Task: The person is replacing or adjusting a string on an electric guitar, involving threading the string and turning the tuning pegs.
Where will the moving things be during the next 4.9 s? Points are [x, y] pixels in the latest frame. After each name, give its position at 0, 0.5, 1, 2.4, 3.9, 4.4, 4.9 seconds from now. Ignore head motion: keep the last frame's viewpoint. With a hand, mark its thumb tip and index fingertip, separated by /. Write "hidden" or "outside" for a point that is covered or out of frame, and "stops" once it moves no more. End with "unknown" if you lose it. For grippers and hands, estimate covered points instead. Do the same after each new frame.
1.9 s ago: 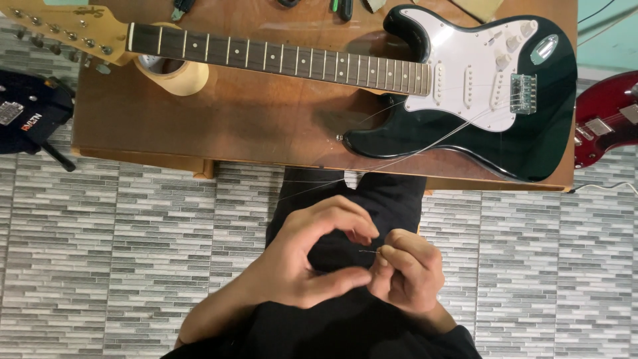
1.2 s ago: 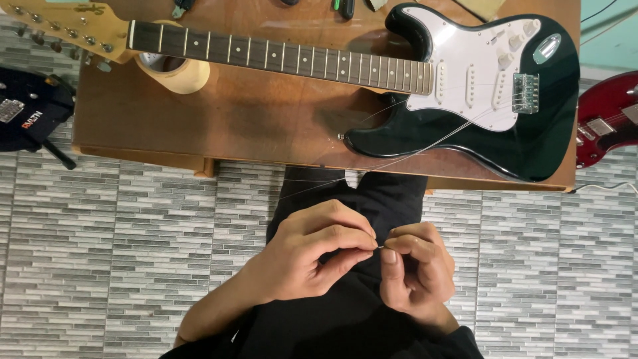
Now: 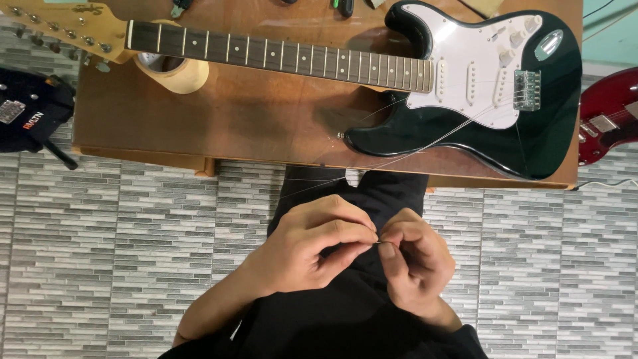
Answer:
thin steel guitar string: [380, 241] [374, 228] [371, 241] [390, 207] [385, 211] [378, 240] [390, 213]
left hand: [371, 242]/[373, 239] [367, 233]/[364, 241] [370, 247]/[366, 238] [363, 241]/[364, 242] [368, 237]/[375, 238] [365, 247]/[368, 241] [371, 256]/[373, 247]
right hand: [386, 241]/[387, 247] [370, 237]/[380, 247] [379, 245]/[383, 243] [377, 245]/[387, 245] [388, 234]/[387, 241] [380, 240]/[382, 246] [382, 250]/[391, 248]

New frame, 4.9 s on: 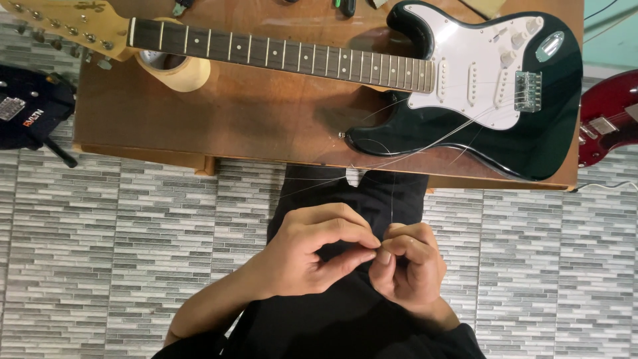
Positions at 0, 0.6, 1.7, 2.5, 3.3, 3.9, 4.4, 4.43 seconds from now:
thin steel guitar string: [392, 211] [387, 212] [394, 207] [368, 227] [364, 183] hidden hidden hidden
left hand: [373, 254]/[375, 245] [374, 246]/[379, 235] [367, 232]/[364, 235] [344, 227]/[332, 226] [103, 171]/[101, 164] [255, 177]/[246, 129] [342, 168]/[330, 113] [340, 167]/[327, 111]
right hand: [384, 248]/[393, 247] [392, 239]/[392, 242] [379, 239]/[383, 238] [377, 232]/[378, 228] [361, 191]/[356, 186] [235, 235]/[234, 231] [238, 257]/[240, 265] [239, 257]/[239, 264]

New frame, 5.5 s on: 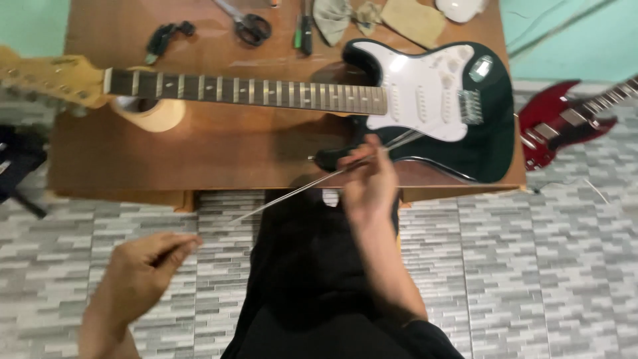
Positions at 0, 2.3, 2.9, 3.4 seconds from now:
bunch of loose guitar strings: [354, 165] [398, 57] [361, 78] [341, 81]
right hand: [379, 147]/[373, 139] [373, 70]/[371, 63] [334, 88]/[341, 80] [337, 82]/[336, 81]

